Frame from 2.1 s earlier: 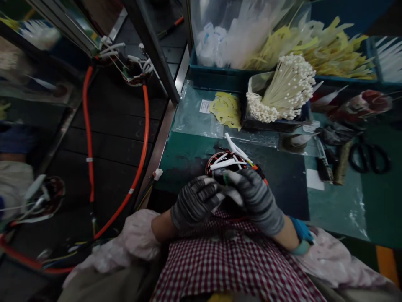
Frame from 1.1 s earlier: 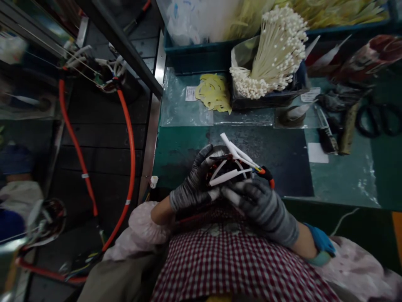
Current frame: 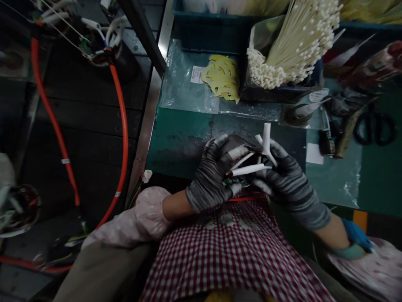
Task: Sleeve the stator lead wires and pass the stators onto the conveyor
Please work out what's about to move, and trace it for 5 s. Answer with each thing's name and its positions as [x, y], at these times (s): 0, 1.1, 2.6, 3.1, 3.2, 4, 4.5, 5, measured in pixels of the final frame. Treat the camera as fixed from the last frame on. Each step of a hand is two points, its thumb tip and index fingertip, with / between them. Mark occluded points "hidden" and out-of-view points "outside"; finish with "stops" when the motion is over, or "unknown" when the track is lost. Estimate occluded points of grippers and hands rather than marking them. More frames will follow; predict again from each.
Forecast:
stator with orange cable and white sleeves: [245, 166] [219, 138] [221, 138] [219, 139] [221, 138] [220, 139] [216, 138] [213, 136]
white cable tie: hidden hidden hidden [222, 135] [224, 142] [231, 152] [228, 145] [222, 150]
left hand: [240, 182]/[247, 151] [216, 150]/[222, 144] [228, 161]/[223, 155] [229, 160]/[228, 155] [229, 160]/[229, 154] [231, 162]/[227, 154] [229, 162]/[227, 154] [200, 151]/[208, 150]
right hand: [250, 173]/[262, 140] [241, 128]/[234, 121] unknown

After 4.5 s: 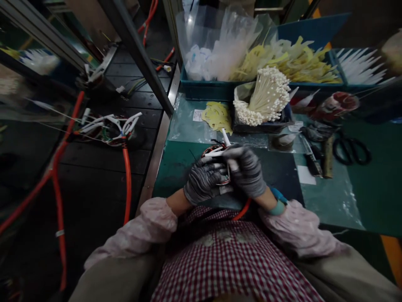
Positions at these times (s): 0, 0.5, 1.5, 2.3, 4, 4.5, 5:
small glue bottle with pointed nozzle: [285, 139] [285, 139] [285, 139] [285, 139] [285, 139] [290, 136] [235, 197]
white cable tie: [228, 170] [223, 174] [214, 180] [222, 182] [230, 184] [226, 181] [229, 206]
white cable tie: hidden hidden [245, 174] [218, 167] [238, 145] [236, 146] [250, 181]
left hand: [230, 185]/[228, 177] [204, 176]/[211, 175] [219, 176]/[215, 172] [221, 180]/[219, 173] [218, 181]/[213, 173] [213, 155]/[209, 144] [218, 175]/[212, 155]
right hand: [231, 157]/[226, 155] [212, 154]/[208, 149] [274, 150]/[267, 149] [220, 170]/[219, 160] [250, 145]/[248, 144] [285, 134]/[291, 136] [232, 200]/[230, 188]

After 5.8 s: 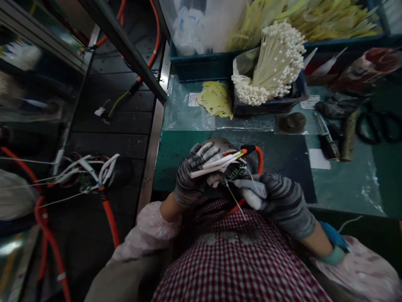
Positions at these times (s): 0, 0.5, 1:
stator with orange cable and white sleeves: [221, 164] [230, 162] [237, 148]
small glue bottle with pointed nozzle: [251, 186] [259, 179] hidden
white cable tie: [236, 201] [243, 197] [256, 185]
white cable tie: [251, 174] [257, 169] [268, 151]
left hand: [224, 174]/[225, 153] [233, 163]/[235, 145] [247, 136]/[242, 130]
right hand: [240, 187]/[240, 187] [247, 180]/[245, 183] unknown

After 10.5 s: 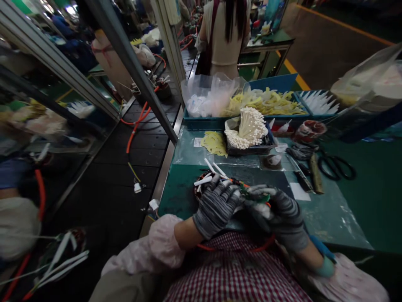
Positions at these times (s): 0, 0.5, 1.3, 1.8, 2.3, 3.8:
stator with orange cable and white sleeves: [210, 190] [208, 189] [211, 189] [212, 190] [210, 188] [218, 208]
yellow insulation piece: hidden hidden [193, 141] [221, 202] hidden hidden
left hand: [240, 202]/[241, 194] [200, 146]/[197, 151] [190, 151]/[189, 142] [215, 210]/[222, 201] [187, 184]/[193, 175] [214, 223]/[207, 195]
right hand: [249, 198]/[249, 195] [219, 196]/[217, 190] [237, 185]/[232, 179] [240, 181]/[234, 177] [204, 198]/[203, 190] [231, 216]/[221, 206]

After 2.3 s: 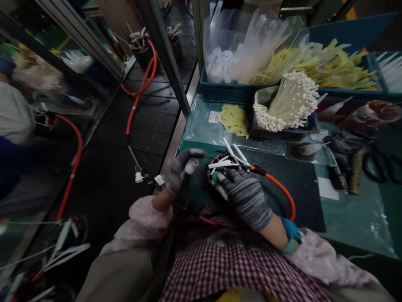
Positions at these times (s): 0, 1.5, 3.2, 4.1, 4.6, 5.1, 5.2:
stator with orange cable and white sleeves: [223, 172] [232, 195] [252, 185] [232, 165] stops
left hand: [200, 165]/[207, 156] [225, 209]/[222, 181] [250, 199]/[260, 172] [230, 181]/[237, 179] [223, 186]/[233, 181] [237, 182]/[234, 180] [238, 183]/[235, 181]
right hand: [216, 181]/[214, 173] [245, 204]/[238, 195] [256, 199]/[251, 186] [269, 151]/[268, 137] [284, 124]/[287, 123] unknown

